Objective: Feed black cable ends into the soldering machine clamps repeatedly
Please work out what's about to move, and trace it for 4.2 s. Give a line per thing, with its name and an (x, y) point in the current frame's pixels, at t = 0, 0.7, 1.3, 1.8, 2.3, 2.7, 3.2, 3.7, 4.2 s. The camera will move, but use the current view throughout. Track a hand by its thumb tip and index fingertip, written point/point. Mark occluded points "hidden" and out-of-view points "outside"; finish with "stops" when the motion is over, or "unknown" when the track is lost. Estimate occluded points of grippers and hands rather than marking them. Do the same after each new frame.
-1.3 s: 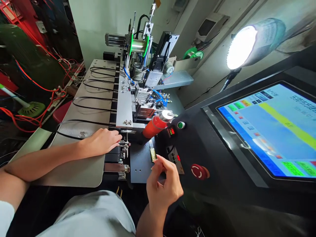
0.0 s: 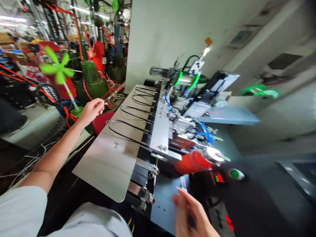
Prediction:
left hand: (104, 105)/(107, 109) (169, 182)/(164, 186) (166, 177)/(162, 181) (172, 179)/(162, 182) (169, 179)/(160, 183) (169, 186)/(159, 190) (162, 174)/(157, 177) (156, 166)/(153, 166) (155, 166)/(155, 167)
right hand: (178, 198)/(178, 187) (186, 192)/(176, 190) (172, 181)/(168, 183) (172, 181)/(166, 185) (177, 184)/(173, 180) (174, 184)/(168, 186) (169, 179)/(165, 186) (163, 168)/(162, 178) (162, 168)/(160, 178)

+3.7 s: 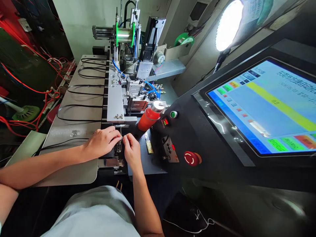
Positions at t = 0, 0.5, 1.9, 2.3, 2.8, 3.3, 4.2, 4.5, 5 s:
black cable: (42, 149) (41, 148) (41, 148) (41, 148) (44, 142) (43, 140) stops
left hand: (119, 137)/(118, 138) (118, 138)/(120, 138) (115, 139)/(121, 139) (115, 139)/(119, 141) (115, 139)/(119, 139) (112, 138)/(118, 140) (110, 138)/(112, 139) stops
right hand: (124, 136)/(126, 145) (124, 136)/(125, 145) (125, 134)/(125, 142) (125, 134)/(125, 142) (125, 135)/(126, 143) (124, 134)/(124, 142) (125, 136)/(125, 142) (126, 137)/(126, 143) (129, 141)/(124, 141)

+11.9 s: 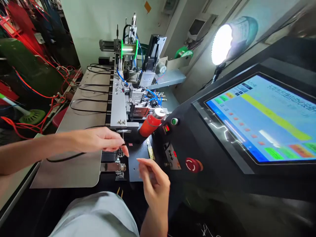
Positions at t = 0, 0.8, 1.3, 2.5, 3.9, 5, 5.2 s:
black cable: (51, 161) (62, 142) (57, 141) stops
left hand: (125, 143)/(121, 150) (131, 154)/(128, 158) (123, 143)/(121, 148) (121, 141)/(118, 146) stops
right hand: (142, 165)/(136, 162) (136, 155)/(132, 157) (134, 149)/(131, 154) (130, 143)/(127, 146) (128, 147)/(123, 144) (129, 140)/(128, 148) (126, 139)/(128, 148)

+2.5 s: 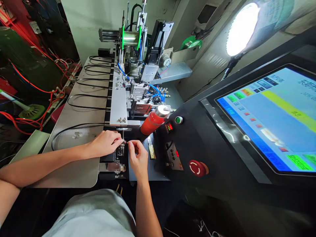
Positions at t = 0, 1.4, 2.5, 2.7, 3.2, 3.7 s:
left hand: (121, 140)/(117, 145) (121, 140)/(116, 146) (121, 140)/(117, 146) (122, 139)/(116, 145) (117, 141)/(122, 143) (115, 141)/(119, 140)

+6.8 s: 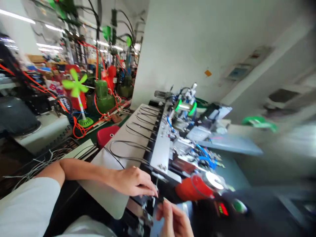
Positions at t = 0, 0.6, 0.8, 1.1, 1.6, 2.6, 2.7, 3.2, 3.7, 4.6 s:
black cable: (105, 148) (113, 145) (115, 146) (115, 148) (109, 144) (109, 145) (109, 145) (108, 145) (107, 145) hidden
left hand: (152, 194)/(156, 196) (157, 202)/(152, 206) (161, 196)/(156, 200) (162, 194)/(159, 200) (154, 182)/(149, 187) (154, 182)/(153, 183) (153, 183)/(154, 185) (151, 182)/(151, 181) (149, 180)/(145, 181) unknown
right hand: (164, 200)/(163, 200) (157, 207)/(159, 217) (165, 201)/(164, 209) (166, 200)/(161, 205) (184, 210)/(176, 212) (163, 185)/(160, 195) (163, 184)/(160, 195) (166, 195)/(160, 188) (190, 213)/(187, 202) (197, 227)/(195, 219)

